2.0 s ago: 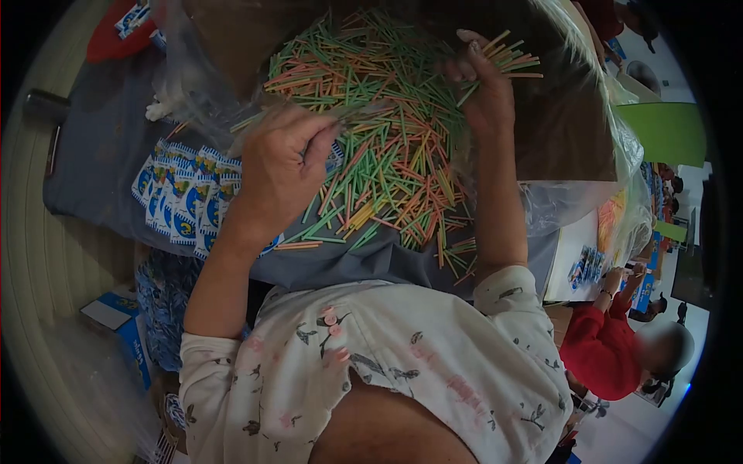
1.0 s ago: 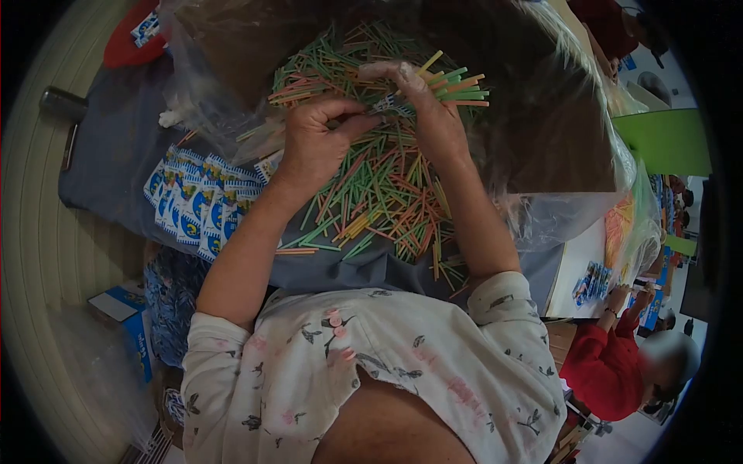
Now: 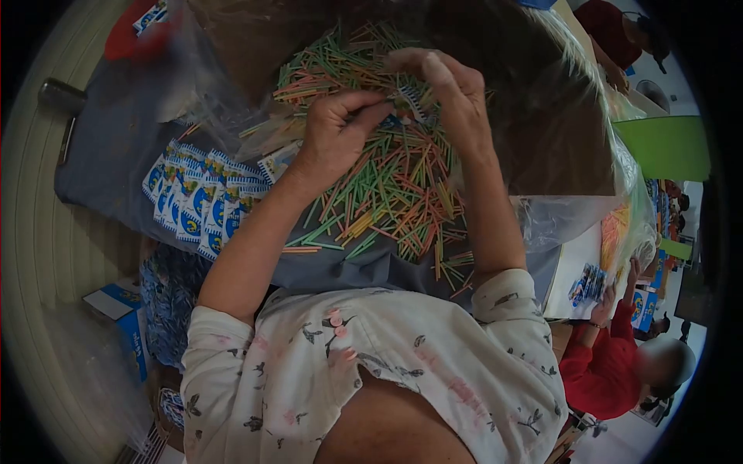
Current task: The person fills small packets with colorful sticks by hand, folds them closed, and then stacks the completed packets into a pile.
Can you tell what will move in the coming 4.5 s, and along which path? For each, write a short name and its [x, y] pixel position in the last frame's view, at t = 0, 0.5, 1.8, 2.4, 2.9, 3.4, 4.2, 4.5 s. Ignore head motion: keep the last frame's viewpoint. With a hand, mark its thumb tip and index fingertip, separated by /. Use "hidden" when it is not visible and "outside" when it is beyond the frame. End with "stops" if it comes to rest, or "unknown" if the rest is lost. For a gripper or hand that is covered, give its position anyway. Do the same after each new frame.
blue and white packet: [407, 102] [392, 119] [322, 215] [261, 237] [270, 268] [268, 269] [284, 258] [279, 260]
left hand: [389, 113]/[392, 104] [372, 124]/[378, 118] [333, 227]/[323, 203] [270, 253]/[255, 229] [264, 285]/[258, 265] [261, 271]/[262, 264] [269, 269]/[268, 265] [269, 267]/[269, 261]
right hand: [418, 63]/[389, 61] [417, 71]/[379, 57] [321, 204]/[310, 185] [268, 228]/[250, 219] [265, 211]/[253, 194] [278, 270]/[260, 264] [299, 262]/[286, 259] [300, 261]/[294, 252]

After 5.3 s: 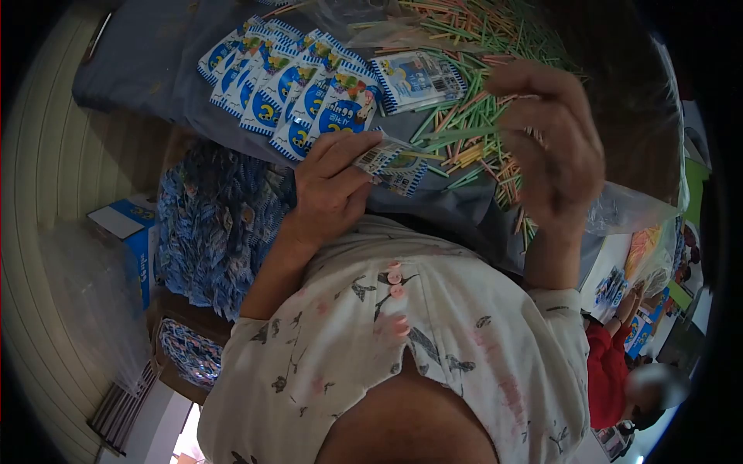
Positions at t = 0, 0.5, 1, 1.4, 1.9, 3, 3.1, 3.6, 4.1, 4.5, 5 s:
blue and white packet: [392, 165] [390, 165] [367, 106] [341, 131] [312, 106] hidden hidden hidden hidden hidden hidden
stack of blue and white packets: [290, 88] [290, 88] [290, 88] [292, 85] [280, 85] [279, 129] [286, 117] [310, 107] [320, 93] [322, 97] [326, 96]
left hand: [366, 176]/[367, 173] [362, 176]/[375, 166] [365, 142]/[358, 92] [236, 43]/[202, 30] [272, 74]/[242, 59] [224, 142]/[140, 86] [240, 132]/[144, 30] [270, 144]/[247, 64] [241, 140]/[203, 47] [224, 119]/[212, 89] [264, 135]/[233, 79]
right hand: [498, 140]/[499, 126] [421, 174]/[403, 145] [436, 113]/[441, 83] [358, 140]/[365, 110] [317, 107]/[329, 79] [299, 154]/[267, 56] [305, 131]/[270, 30] [302, 147]/[302, 33] [290, 114]/[318, 13] [302, 124]/[299, 51] [292, 124]/[299, 49]

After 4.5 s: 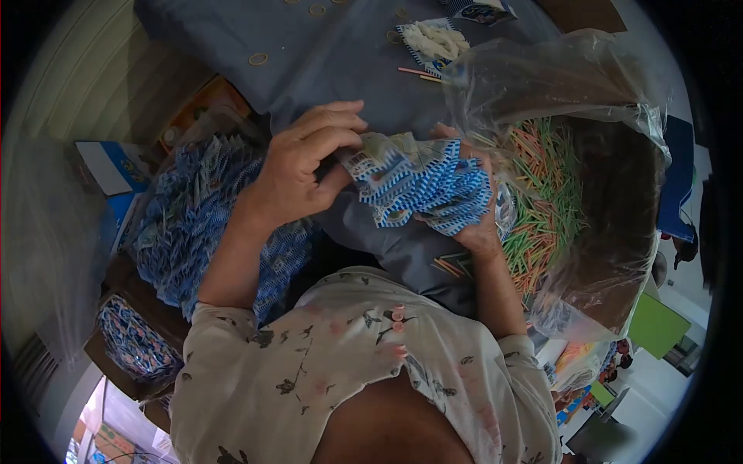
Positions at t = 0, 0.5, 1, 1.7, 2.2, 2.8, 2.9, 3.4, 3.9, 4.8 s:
stack of blue and white packets: [420, 182] [424, 184] [429, 184] [427, 178] [415, 172] [322, 129] [219, 101] [218, 144] [213, 153] [228, 143]
left hand: [344, 161]/[370, 135] [374, 200]/[392, 139] [389, 191]/[411, 119] [363, 188]/[333, 129] [177, 175]/[182, 175] [246, 165]/[243, 168] [241, 168]/[243, 171] [240, 171]/[237, 178] [224, 192]/[215, 183] [226, 158]/[220, 146]
right hand: [413, 211]/[445, 146] [414, 212]/[448, 146] [415, 205]/[463, 130] [421, 208]/[402, 151] [424, 193]/[382, 148] [294, 173]/[227, 102] [199, 158]/[138, 115] [227, 147]/[202, 143] [225, 162]/[204, 154] [229, 164]/[214, 154]

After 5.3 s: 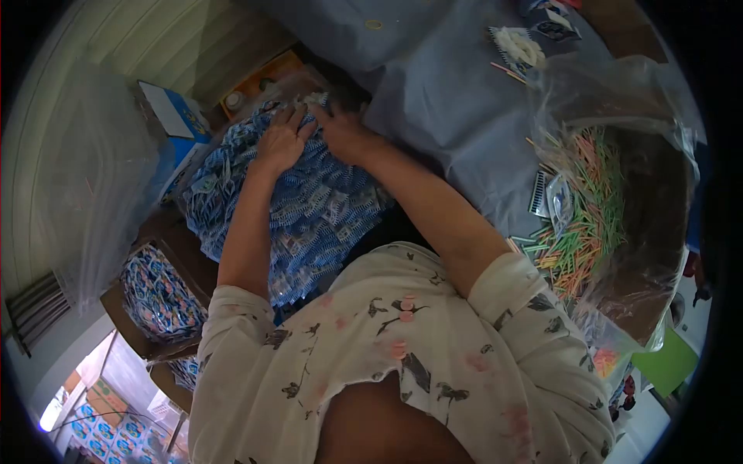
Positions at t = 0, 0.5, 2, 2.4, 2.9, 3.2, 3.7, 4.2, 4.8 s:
left hand: [312, 126]/[299, 105] [303, 114]/[286, 96] [294, 91]/[293, 89] [287, 103]/[290, 98] [306, 93]/[303, 95] [316, 67]/[316, 52] [517, 53]/[517, 49] [560, 216]/[571, 211] [563, 218]/[576, 214]
right hand: [328, 139]/[312, 108] [346, 264]/[322, 252] [571, 209]/[567, 198] [558, 214]/[555, 205] [557, 220]/[557, 208] [577, 238]/[582, 224] [605, 244]/[610, 234] [607, 171]/[612, 167] [587, 173]/[584, 147]

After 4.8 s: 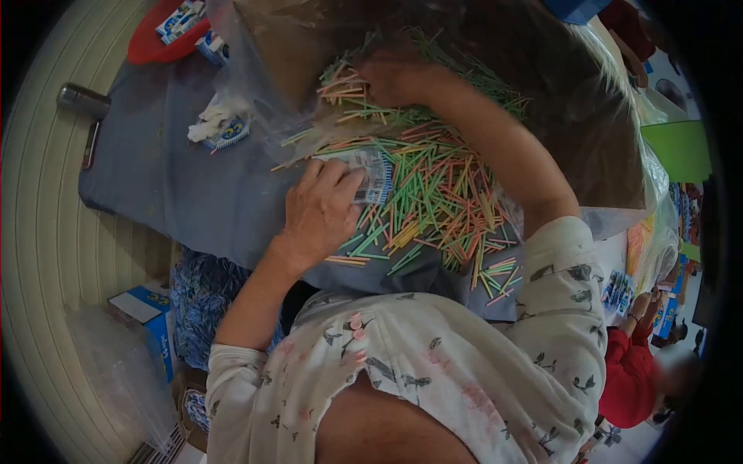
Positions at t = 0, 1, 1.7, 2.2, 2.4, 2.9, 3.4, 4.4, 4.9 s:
clear plastic box liner: [447, 99] [462, 86] [475, 82] [467, 86] [453, 86] [466, 105] [490, 136] stops
blue and white packet: [362, 176] [296, 164] stops
left hand: [350, 198]/[360, 180] [295, 89]/[286, 99] outside [382, 78]/[376, 68] [367, 94]/[358, 68] [338, 69]/[338, 49] [344, 130]/[326, 88] [344, 195]/[343, 188] [344, 204]/[348, 195]
right hand: [385, 102]/[366, 82] [368, 39]/[370, 31] [470, 59]/[476, 23] [495, 84]/[492, 73] [447, 66]/[445, 37] [430, 101]/[432, 58] [446, 166]/[440, 130] [432, 196]/[425, 174] [443, 175]/[442, 151]

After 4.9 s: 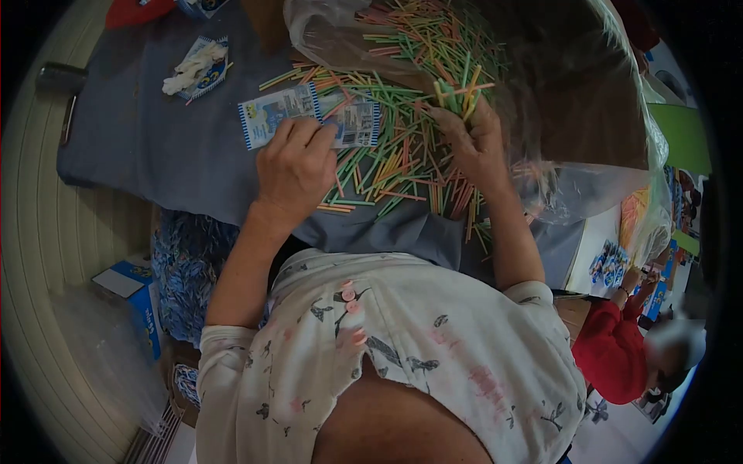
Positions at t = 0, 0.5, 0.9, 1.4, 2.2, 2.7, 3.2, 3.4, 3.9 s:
blue and white packet: [348, 122] [353, 122] [342, 118] [351, 123] [402, 93] [277, 113] [220, 145] stops
bunch of colorful sticks: [461, 93] [430, 137] [435, 137] [440, 149] [438, 78] hidden hidden hidden hidden
blue and white packet: [276, 114] [276, 114] [276, 114] [276, 114] [276, 114] [291, 107] [305, 101] [298, 101] [287, 93]
left hand: [327, 144]/[331, 134] [326, 148]/[331, 137] [324, 145]/[326, 136] [323, 138]/[328, 131] [397, 119]/[397, 104] [282, 141]/[287, 110] [296, 133]/[303, 99] [290, 140]/[300, 106] [278, 121]/[283, 101]
right hand: [435, 115]/[433, 91] [406, 138]/[404, 128] [403, 131]/[398, 120] [412, 147]/[402, 128] [425, 69]/[377, 48] [424, 109]/[404, 80] [406, 167]/[364, 150] [408, 171]/[389, 152] [415, 183]/[400, 174]

